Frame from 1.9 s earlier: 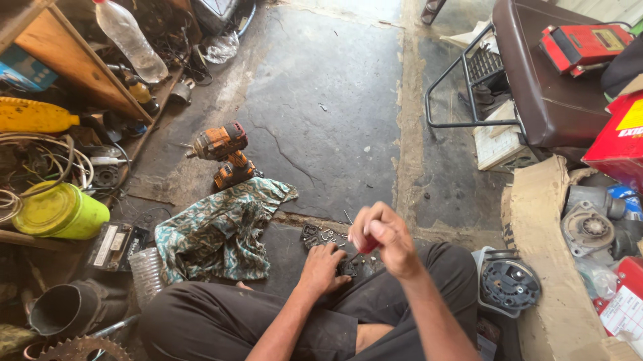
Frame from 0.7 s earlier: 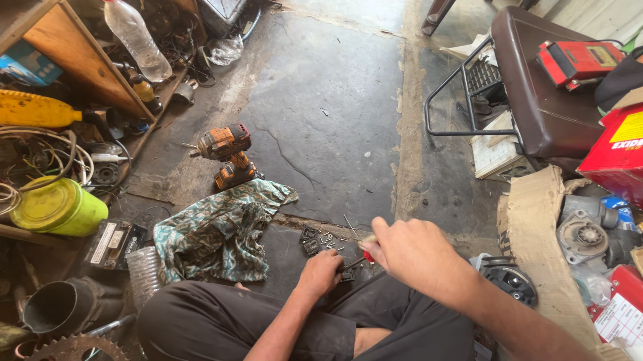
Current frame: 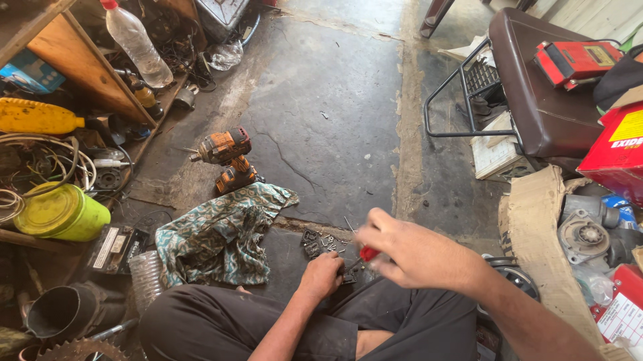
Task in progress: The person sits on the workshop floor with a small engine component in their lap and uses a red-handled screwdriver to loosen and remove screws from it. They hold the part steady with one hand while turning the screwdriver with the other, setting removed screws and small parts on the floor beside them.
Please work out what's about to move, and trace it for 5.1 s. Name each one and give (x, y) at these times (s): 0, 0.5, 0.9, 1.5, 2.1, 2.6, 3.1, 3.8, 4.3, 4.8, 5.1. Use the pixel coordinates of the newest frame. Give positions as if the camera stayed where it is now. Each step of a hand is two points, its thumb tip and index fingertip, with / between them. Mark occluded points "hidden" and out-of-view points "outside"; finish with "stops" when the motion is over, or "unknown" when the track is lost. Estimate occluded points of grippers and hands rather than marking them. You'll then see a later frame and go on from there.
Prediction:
red-handled screwdriver: (368, 254) (371, 254) (372, 255) (373, 254) (372, 254) (373, 250) (360, 267) (388, 240) (410, 261) (465, 285) (416, 282)
left hand: (341, 279)/(339, 271) (340, 278)/(339, 271) (340, 277)/(339, 272) (340, 277)/(339, 272) (341, 277)/(340, 272) (341, 278)/(339, 272) (341, 278)/(339, 272) (342, 278)/(342, 271) (344, 281)/(342, 271) (342, 255)/(337, 245) (334, 280)/(347, 278)
right hand: (373, 266)/(361, 246) (377, 243)/(393, 232) (379, 258)/(377, 249) (382, 244)/(395, 235) (379, 250)/(388, 234) (377, 265)/(373, 231) (385, 276)/(364, 271) (355, 260)/(363, 257) (374, 253)/(376, 261) (419, 264)/(415, 277) (379, 269)/(379, 278)

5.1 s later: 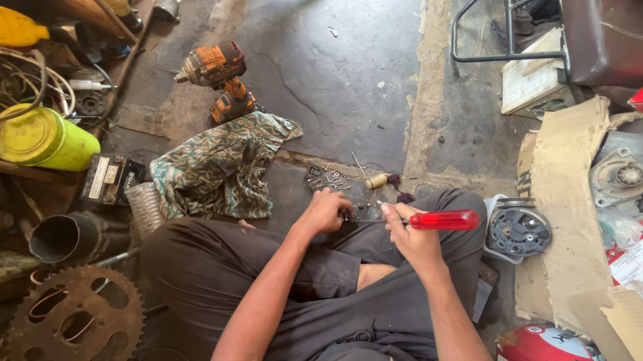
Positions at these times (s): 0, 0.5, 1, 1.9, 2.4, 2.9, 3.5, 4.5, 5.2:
red-handled screwdriver: (422, 221) (409, 215) (395, 206) (378, 204) (365, 208) (384, 202) (384, 198) (385, 194) (382, 200)
small black engine component: (349, 215) (351, 211) (351, 209) (344, 207) (340, 206) (346, 205) stops
left hand: (338, 216)/(351, 215) (339, 218)/(350, 217) (347, 217)/(348, 213) (338, 199)/(339, 192) (333, 217)/(339, 188) (339, 215)/(339, 198) stops
right hand: (385, 207)/(384, 215) (375, 203)/(383, 218) (355, 203)/(371, 206) (396, 193)/(384, 188) (375, 191)/(363, 186) (390, 184)/(379, 205) (406, 175)/(393, 181) (420, 167)/(394, 179) (396, 177)/(386, 175)

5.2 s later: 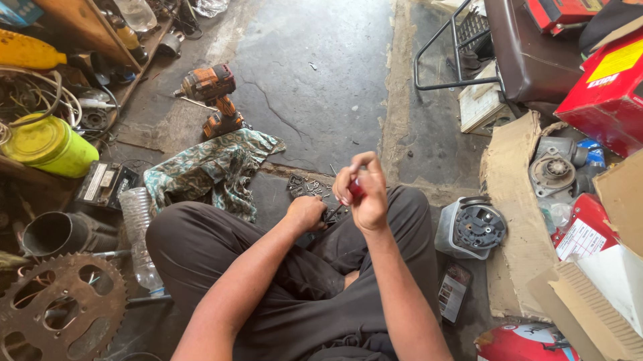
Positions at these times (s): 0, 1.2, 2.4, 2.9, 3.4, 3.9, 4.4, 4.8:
red-handled screwdriver: (353, 193) (348, 186) (354, 203) (360, 194) (376, 200) (366, 198) (367, 195) (354, 191)
right hand: (363, 171)/(355, 171) (371, 163)/(354, 167) (379, 185)/(361, 188) (377, 171)/(361, 188) (382, 173)/(370, 204) (373, 182)/(362, 203) (384, 173)/(367, 191) (379, 170)/(362, 172)

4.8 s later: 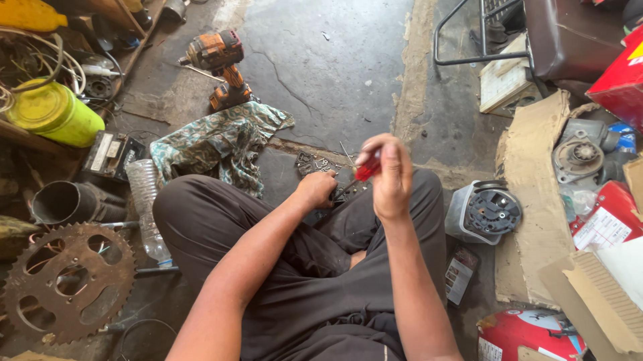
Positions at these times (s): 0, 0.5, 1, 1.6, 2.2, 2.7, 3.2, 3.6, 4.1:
red-handled screwdriver: (365, 170) (364, 171) (369, 165) (370, 165) (369, 164) (370, 158) stops
right hand: (392, 149)/(374, 151) (397, 149)/(374, 150) (401, 143)/(374, 151) (393, 134)/(368, 156) (395, 140)/(363, 157) (395, 133)/(365, 144) (403, 134)/(371, 140) (394, 124)/(368, 151) (402, 128)/(369, 148)

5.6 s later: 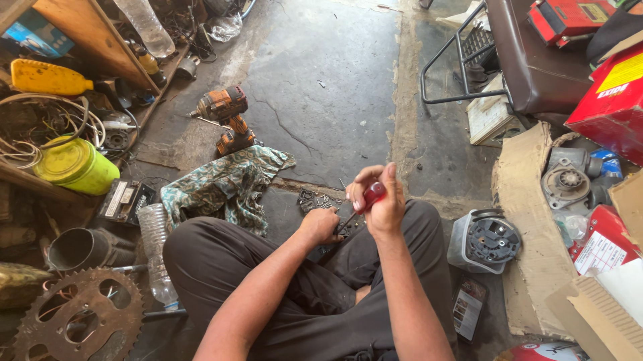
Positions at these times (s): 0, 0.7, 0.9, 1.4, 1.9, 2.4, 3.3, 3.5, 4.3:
red-handled screwdriver: (370, 197) (365, 199) (361, 198) (362, 207) (367, 201) (368, 202) (415, 204) (416, 202) (378, 204)
left hand: (341, 240)/(332, 226) (339, 240)/(334, 224) (337, 241)/(333, 224) (337, 241)/(333, 224) (337, 241)/(333, 223) (335, 238)/(337, 224) (344, 225)/(339, 224) (338, 204)/(332, 198) (329, 225)/(335, 220)
right hand: (395, 165)/(363, 179) (345, 203)/(359, 205) (347, 209)/(357, 206) (347, 217)/(351, 209) (348, 212)/(353, 204) (350, 211)/(357, 199) (396, 203)/(403, 200) (396, 202)/(403, 199) (361, 202)/(366, 204)

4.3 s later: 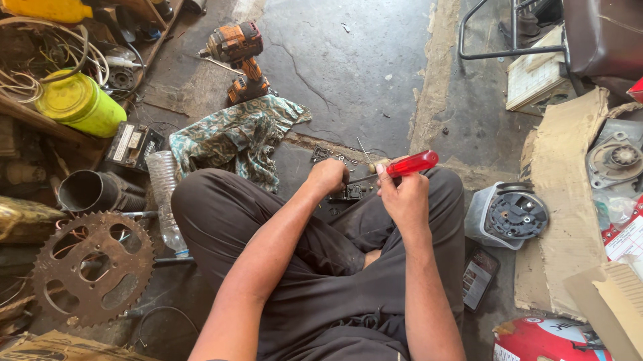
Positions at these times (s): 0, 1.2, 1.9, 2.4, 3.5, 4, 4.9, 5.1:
red-handled screwdriver: (397, 168) (384, 168) (390, 166) (415, 162) (403, 127) stops
small black engine component: (347, 193) (347, 193) (347, 193) (352, 193) (346, 171) (356, 172) (358, 181) (356, 180)
small black cover piece: hidden hidden hidden hidden (343, 163) (355, 166) (383, 150) (363, 150)
left hand: (340, 186)/(348, 182) (344, 182)/(348, 180) (343, 185)/(345, 182) (351, 203)/(352, 178) (350, 162)/(349, 164) (332, 157)/(360, 160) (324, 156)/(359, 160) (326, 156)/(362, 160)
right hand: (379, 165)/(384, 168) (366, 165)/(373, 169) (371, 164)/(378, 170) (396, 152)/(403, 164) (362, 162)/(368, 144) (349, 173)/(362, 155) (394, 144)/(375, 147) (360, 145)/(360, 146)

